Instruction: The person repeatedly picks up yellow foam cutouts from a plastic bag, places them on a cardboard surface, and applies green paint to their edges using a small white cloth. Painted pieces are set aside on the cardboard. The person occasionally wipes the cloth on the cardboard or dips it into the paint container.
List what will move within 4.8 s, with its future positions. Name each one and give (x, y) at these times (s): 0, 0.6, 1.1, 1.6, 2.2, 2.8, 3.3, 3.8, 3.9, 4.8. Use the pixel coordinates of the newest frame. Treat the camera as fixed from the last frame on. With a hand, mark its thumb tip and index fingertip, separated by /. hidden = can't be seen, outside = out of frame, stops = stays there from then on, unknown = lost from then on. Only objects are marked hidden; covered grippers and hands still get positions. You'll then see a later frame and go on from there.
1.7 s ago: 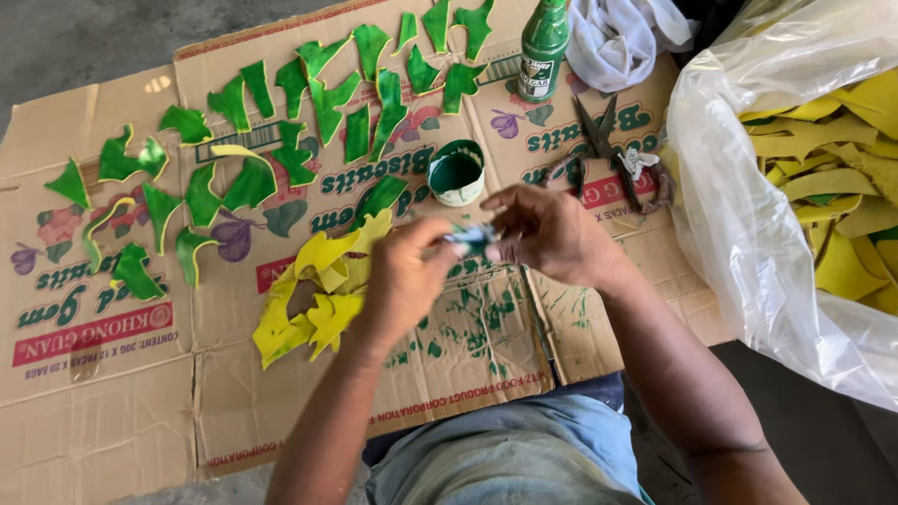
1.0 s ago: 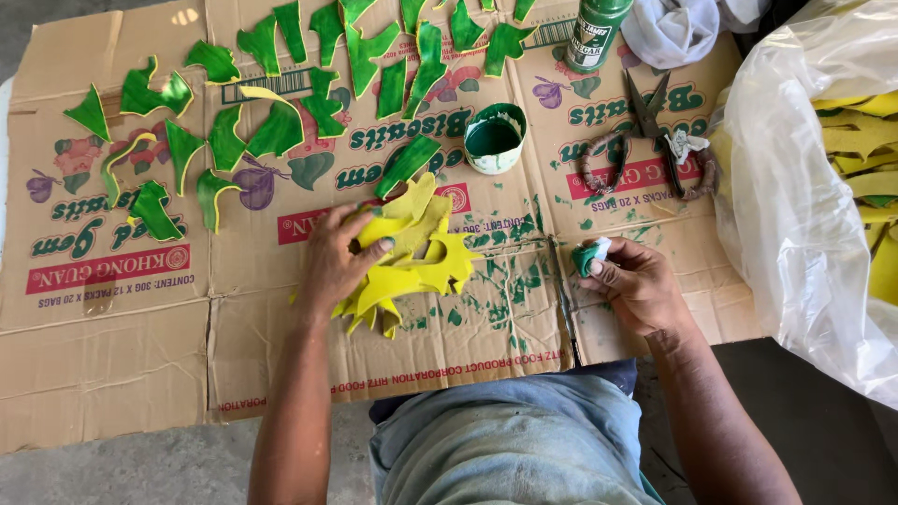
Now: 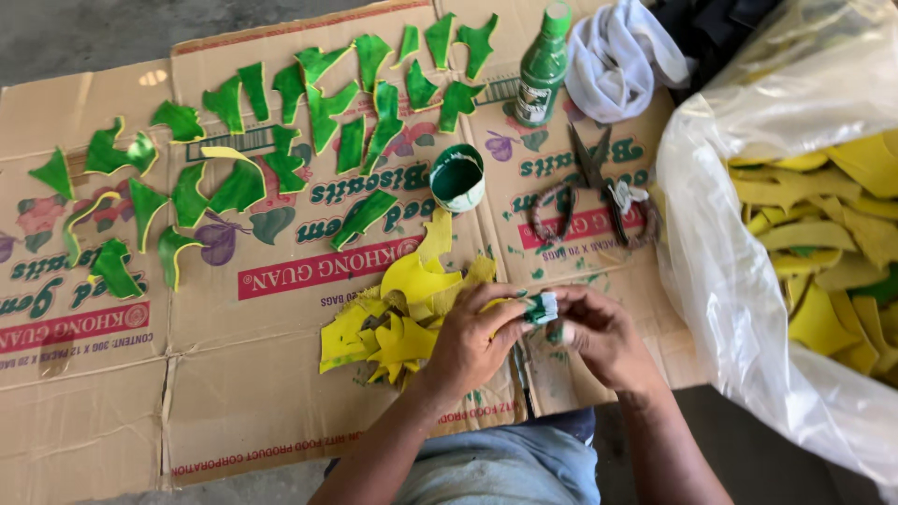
small paint-stained white cloth: (542, 307) (579, 287) (565, 226) (613, 187) (623, 228) (572, 241) (567, 234) (581, 212) (584, 212) (606, 197)
white cup of green paint: (457, 178) (465, 186) (482, 179) (567, 247) (545, 219) stops
axe-shaped foam cutout: (490, 333) (487, 326) (487, 326) (487, 326) (487, 326) (487, 326) (508, 342) (599, 332) (596, 317) (551, 325)
scissors with wrapped handles: (591, 182) (591, 182) (601, 177) (629, 151) (596, 166) stops
left hand: (528, 326)/(526, 307) (481, 221)/(445, 142) (487, 210)/(478, 152) (554, 273)/(566, 215) (439, 234)/(434, 211) (430, 290)/(436, 266) (501, 354)/(496, 341) (584, 319)/(550, 258) (581, 310)/(552, 250) (539, 323)/(534, 284)
right hand: (557, 330)/(551, 288) (584, 287)/(577, 274) (578, 226)/(568, 217) (619, 187)/(615, 185) (639, 233)/(631, 219) (583, 242)/(583, 232) (570, 233)/(569, 227) (593, 222)/(583, 200) (600, 222)/(590, 192) (608, 207)/(605, 182)

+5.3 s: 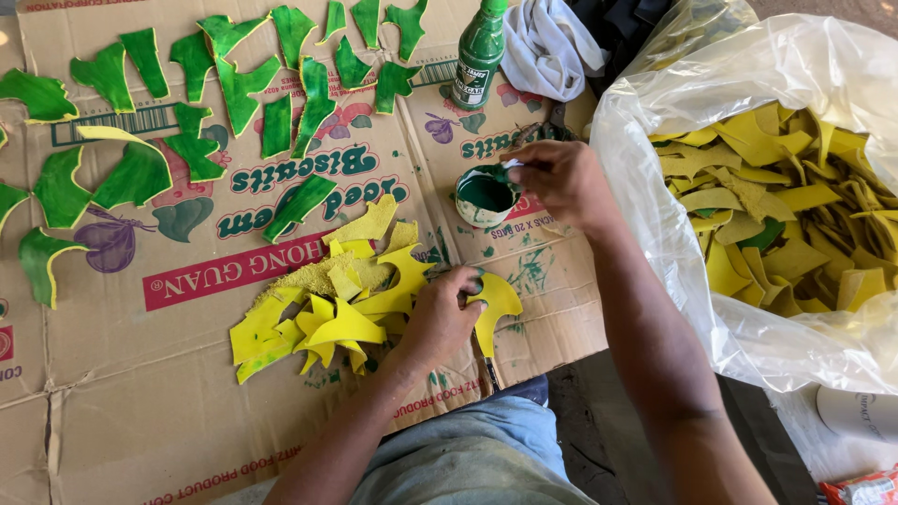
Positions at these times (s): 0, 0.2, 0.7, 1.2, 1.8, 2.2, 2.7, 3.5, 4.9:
small paint-stained white cloth: (511, 168) (482, 180) (480, 184) (539, 245) (513, 320) (514, 355) (518, 318) (523, 264) (495, 281)
axe-shaped foam cutout: (495, 304) (494, 304) (496, 306) (513, 286) (515, 283) (508, 289) (502, 293) (516, 294) (503, 304)
left hand: (482, 304)/(476, 275) (483, 314)/(478, 279) (482, 316)/(478, 276) (501, 315)/(493, 288) (483, 311)/(489, 288) (491, 321)/(485, 285) (501, 332)/(479, 266) (500, 339)/(499, 283) (500, 333)/(489, 266)
right hand: (513, 177)/(511, 167) (488, 182)/(482, 175) (492, 180)/(483, 181) (541, 257)/(535, 240) (523, 311)/(515, 301) (525, 346)/(515, 337) (511, 302)/(498, 288) (533, 278)/(531, 269) (507, 302)/(502, 286)

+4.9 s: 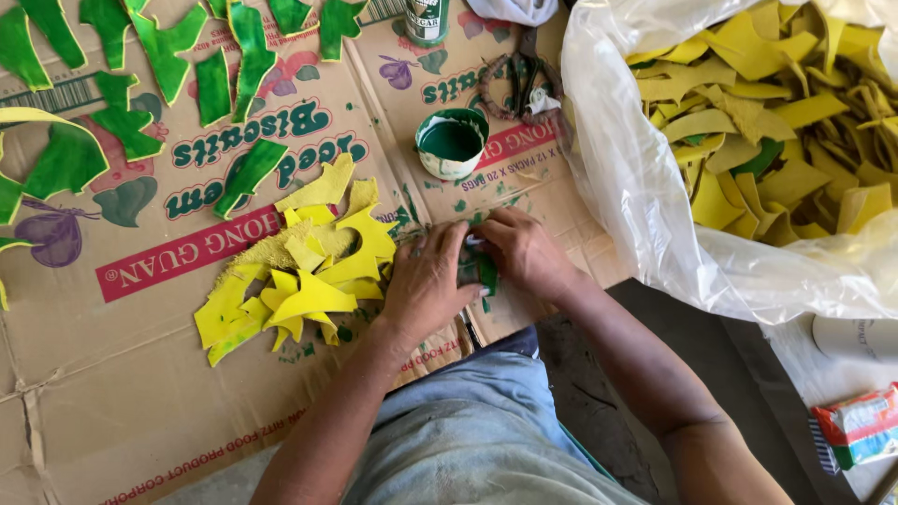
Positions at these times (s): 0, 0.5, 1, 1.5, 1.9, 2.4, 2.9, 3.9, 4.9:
small paint-stained white cloth: (474, 240) (485, 288) (486, 242) (505, 252) (484, 324) (513, 246) (488, 204) (503, 251) (531, 235)
axe-shaped foam cutout: (485, 264) (503, 244) (485, 245) (491, 248) (495, 252) (491, 248) (489, 258) (487, 250) (497, 254)
left hand: (483, 294)/(467, 225) (468, 286)/(472, 241) (478, 298)/(467, 228) (479, 301)/(464, 229) (475, 326)/(470, 239) (477, 306)/(468, 241) (481, 305)/(459, 227) (477, 310)/(465, 244) (480, 325)/(456, 222)
right hand: (488, 262)/(482, 245) (495, 295)/(487, 284) (494, 257)/(492, 244) (516, 248)/(514, 235) (500, 310)/(492, 297) (518, 258)/(516, 242) (493, 221)/(491, 209) (518, 238)/(516, 224) (531, 245)/(526, 232)

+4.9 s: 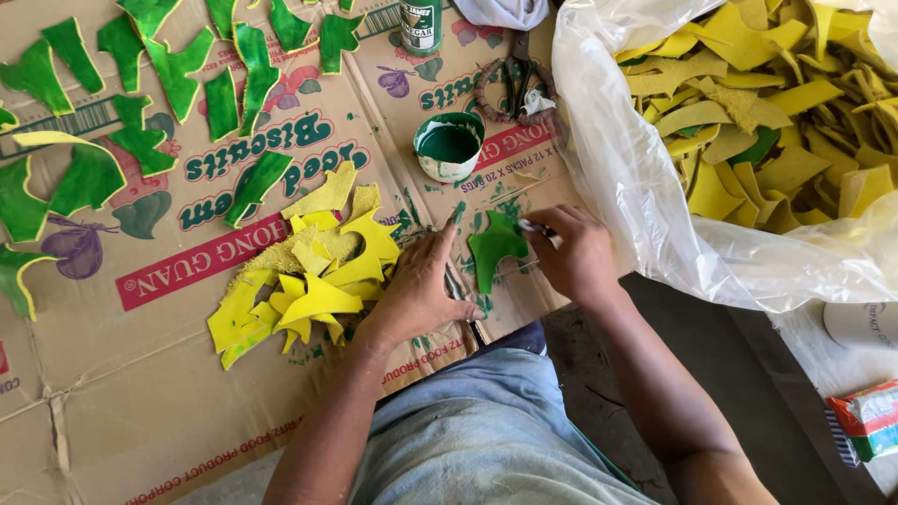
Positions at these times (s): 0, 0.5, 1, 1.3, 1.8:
small paint-stained white cloth: (528, 226) (478, 289) (488, 276) (502, 213) (510, 246)
left hand: (481, 315)/(455, 217) (471, 321)/(455, 224) (479, 294)/(457, 218) stops
right hand: (528, 236)/(523, 223) (489, 295)/(477, 283) (495, 287)/(486, 270) (506, 219)/(503, 208) (521, 244)/(517, 233)

